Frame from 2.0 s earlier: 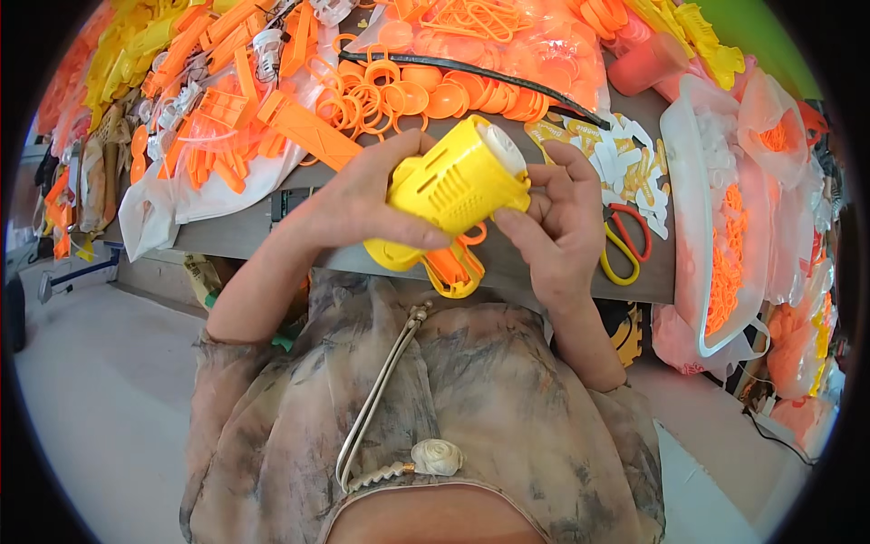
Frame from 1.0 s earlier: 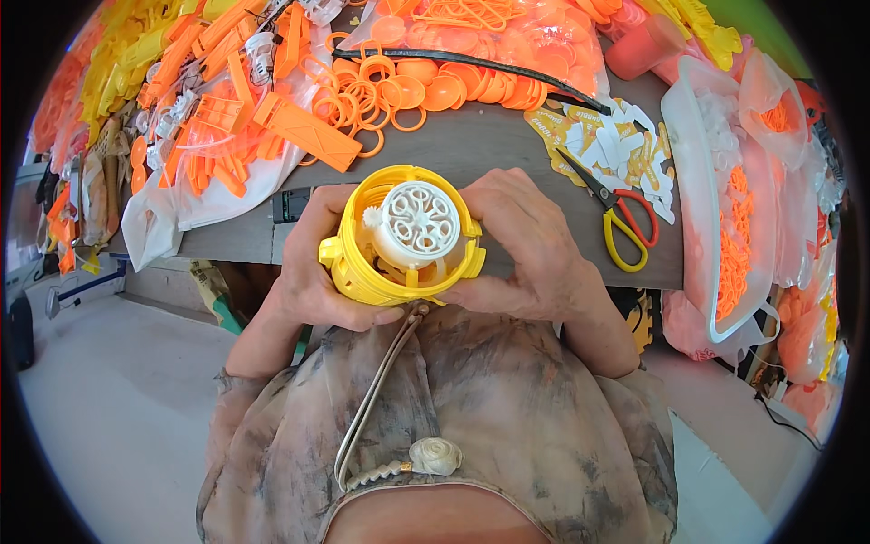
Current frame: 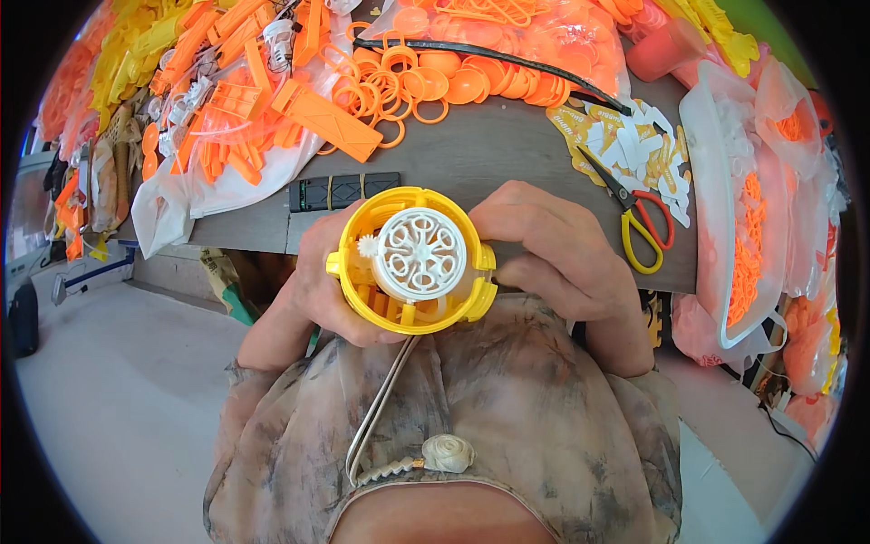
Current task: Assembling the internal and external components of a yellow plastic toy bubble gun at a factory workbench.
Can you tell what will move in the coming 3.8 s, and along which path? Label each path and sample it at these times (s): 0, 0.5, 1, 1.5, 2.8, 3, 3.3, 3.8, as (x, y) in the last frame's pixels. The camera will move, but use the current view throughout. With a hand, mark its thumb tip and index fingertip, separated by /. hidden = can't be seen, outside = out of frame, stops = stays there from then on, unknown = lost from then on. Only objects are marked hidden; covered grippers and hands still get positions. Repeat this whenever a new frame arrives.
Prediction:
yellow toy bubble gun: (411, 261) (412, 242) (406, 227) (399, 232) (395, 258) (389, 237) (344, 216) (312, 199)
left hand: (404, 342)/(414, 225) (399, 326)/(403, 212) (404, 290)/(403, 190) (383, 288)/(407, 189) (400, 370)/(415, 195) (410, 314)/(402, 186) (327, 253)/(347, 139) (271, 213)/(321, 117)
right hand: (482, 296)/(476, 230) (469, 238)/(467, 213) (466, 210)/(456, 193) (471, 216)/(459, 195) (424, 306)/(452, 234) (420, 292)/(446, 217) (434, 260)/(439, 151) (466, 264)/(504, 203)

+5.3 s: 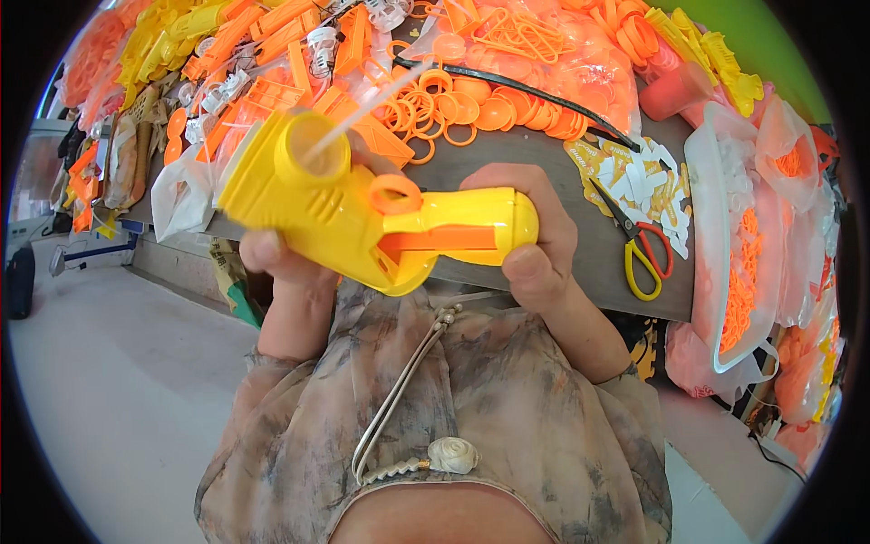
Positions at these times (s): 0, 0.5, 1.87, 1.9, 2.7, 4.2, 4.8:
yellow toy bubble gun: (340, 215) (342, 200) (384, 160) (405, 185) (367, 183) (328, 151) (345, 153)
small orange domed cap: hidden hidden hidden hidden hidden (488, 118) (523, 142)
left hand: (249, 225)/(323, 112) (268, 231)/(354, 116) (370, 177)/(354, 104) (407, 202)/(375, 124) (304, 152)/(358, 99) (283, 128)/(299, 90) (297, 120)/(321, 84)
right hand: (495, 262)/(468, 180) (532, 238)/(503, 168) (514, 131)/(439, 117) (510, 136)/(442, 126) (503, 209)/(487, 174) (500, 140)/(507, 126) (527, 148)/(503, 110)

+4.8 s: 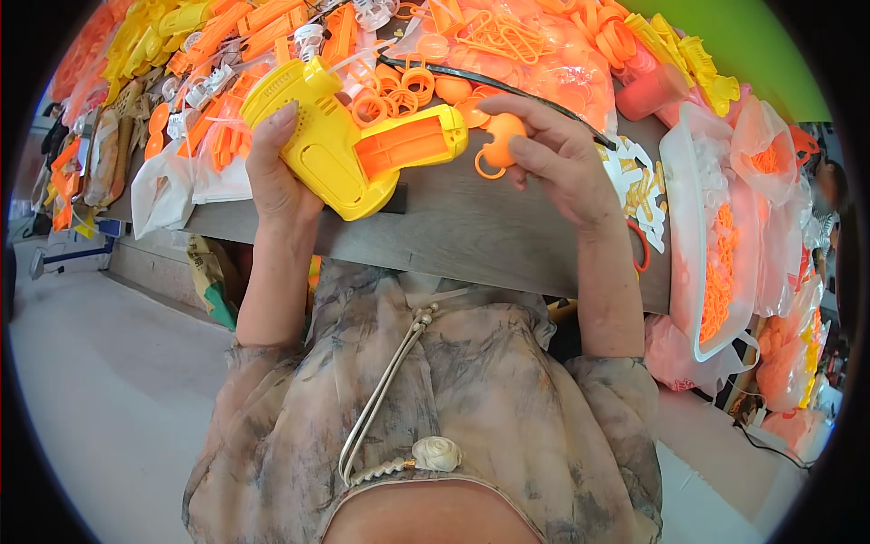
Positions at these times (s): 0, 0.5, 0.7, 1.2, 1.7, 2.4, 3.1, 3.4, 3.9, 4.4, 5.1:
yellow toy bubble gun: (329, 144) (339, 157) (343, 168) (357, 192) (420, 250) (393, 230) (418, 234) (427, 234) (436, 240) (437, 259) (464, 257)
small orange domed cap: (504, 136) (486, 162) (489, 186) (495, 228) (496, 247) (497, 271) hidden hidden hidden hidden hidden
thin orange ring: (491, 162) (491, 162) (491, 163) (492, 163) (492, 163) (492, 161) (498, 213) (488, 205) (497, 214) (495, 262) (523, 261)
left hand: (284, 109)/(308, 77) (290, 121)/(329, 84) (296, 133)/(338, 91) (309, 160)/(367, 117) (439, 273)/(439, 192) (390, 217)/(413, 165) (431, 229)/(449, 181) (442, 236)/(452, 182) (459, 263)/(452, 186) (450, 322)/(451, 218) (477, 324)/(480, 226)
right hand: (509, 141)/(485, 106) (489, 167)/(464, 126) (491, 198)/(465, 152) (502, 242)/(468, 191) (502, 241)/(516, 181) (494, 180)/(498, 168) (503, 239)/(498, 155) (476, 237)/(482, 151) (481, 241)/(506, 187) (470, 294)/(492, 257) (471, 292)/(485, 192)

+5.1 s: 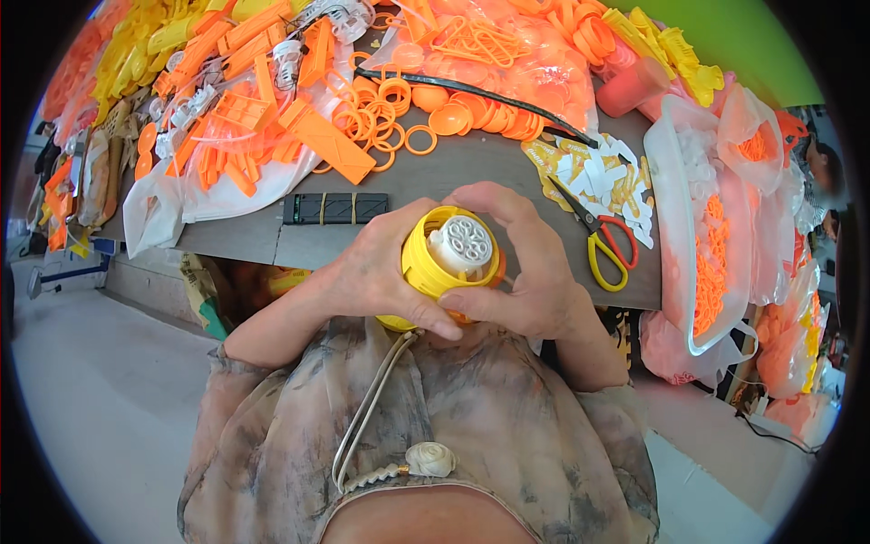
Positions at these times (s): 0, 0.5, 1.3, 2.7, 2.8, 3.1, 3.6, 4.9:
yellow toy bubble gun: (442, 265) (431, 250) (443, 238) (443, 244) (443, 242) (435, 248) (440, 279) (462, 272)
thin orange ring: (500, 267) (491, 243) (499, 230) (508, 247) (506, 244) (499, 252) (500, 283) (519, 278)
wide orange nozzle collar: hidden hidden hidden (481, 176) (477, 175) (468, 195) (470, 231) (506, 223)
left hand: (458, 331)/(459, 233) (450, 289)/(457, 202) (452, 276)/(461, 192) (464, 271)/(490, 178) (465, 270)/(488, 177) (467, 276)/(484, 185) (457, 299)/(479, 229) (493, 295)/(492, 164)
right hand: (450, 300)/(458, 200) (442, 262)/(455, 177) (584, 25)/(591, 37) (490, 202)/(467, 132) (489, 202)/(465, 137) (496, 231)/(449, 160) (503, 262)/(443, 206) (505, 262)/(500, 179)

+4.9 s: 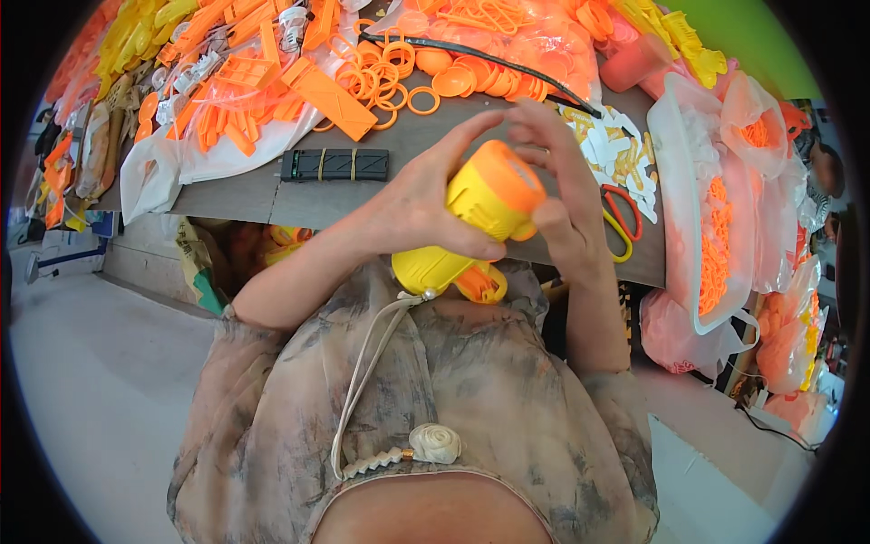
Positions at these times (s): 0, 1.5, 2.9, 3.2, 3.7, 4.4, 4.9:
yellow toy bubble gun: (465, 224) (465, 180) (451, 188) (439, 187) (442, 189) (434, 195) (451, 202)
small orange domed cap: hidden (406, 279) (389, 274) hidden hidden hidden hidden
thin orange ring: (525, 233) (510, 223) (494, 227) (484, 230) (487, 226) (480, 232) (482, 242)
wide orange nozzle collar: (511, 175) (546, 170) (534, 176) (521, 181) (522, 175) (514, 181) (512, 190)
small orange clip piece: hidden hidden (246, 158) (241, 167) (246, 167) (392, 132) (441, 167)
left hand: (498, 246)/(497, 121) (242, 130)/(240, 128) (239, 169)/(240, 153) (235, 151)/(231, 147) (244, 174)/(242, 158) (388, 147)/(390, 126) (440, 234)/(443, 151)
right hand: (511, 205)/(505, 129) (561, 164)/(526, 143) (533, 171)/(513, 149) (514, 179)/(502, 151) (512, 178)/(504, 151) (504, 188)/(497, 152) (497, 199)/(499, 162)

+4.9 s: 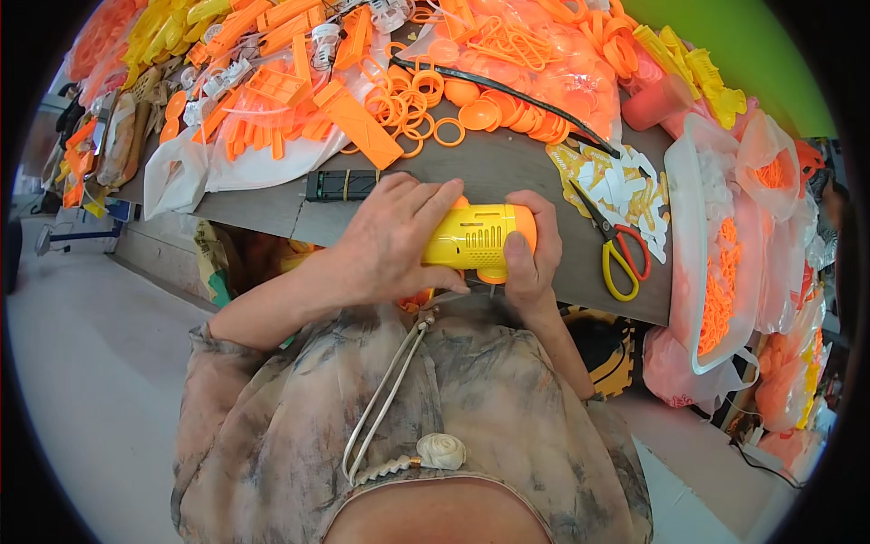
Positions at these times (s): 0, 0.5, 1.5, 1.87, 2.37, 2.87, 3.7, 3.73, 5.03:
yellow toy bubble gun: (465, 238) (476, 226) (520, 185) (524, 179) (517, 167) (481, 215) (431, 344) (431, 343) (501, 192)
small orange domed cap: hidden hidden (448, 253) (454, 237) (405, 245) (373, 293) hidden hidden hidden
thin orange ring: (492, 279) (501, 262) (553, 242) (552, 232) (543, 238) (510, 284) hidden hidden (532, 228)
wide orange nozzle collar: (525, 230) (538, 212) hidden hidden hidden (590, 248) hidden hidden (565, 195)
small orange clip piece: (458, 203) (469, 186) hidden hidden hidden (524, 175) hidden hidden (507, 156)
orange round cap with long strips: (170, 131) (170, 131) (172, 129) (173, 129) (325, 91) (412, 173) (358, 330) (358, 331) hidden
left hand: (452, 267)/(461, 188) (459, 254)/(468, 158) (203, 92)/(184, 80) (178, 133)/(164, 137) (298, 102)/(281, 93) (407, 189)/(439, 135) (430, 284)/(504, 240) (429, 281)/(504, 238) (482, 209)/(470, 154)
right hand: (510, 239)/(514, 200) (535, 208)/(527, 182) (609, 205)/(586, 171) (605, 194)/(589, 168) (623, 208)/(603, 160) (589, 261)/(584, 197) (495, 412)/(511, 376) (498, 408)/(512, 374) (530, 52)/(542, 44)

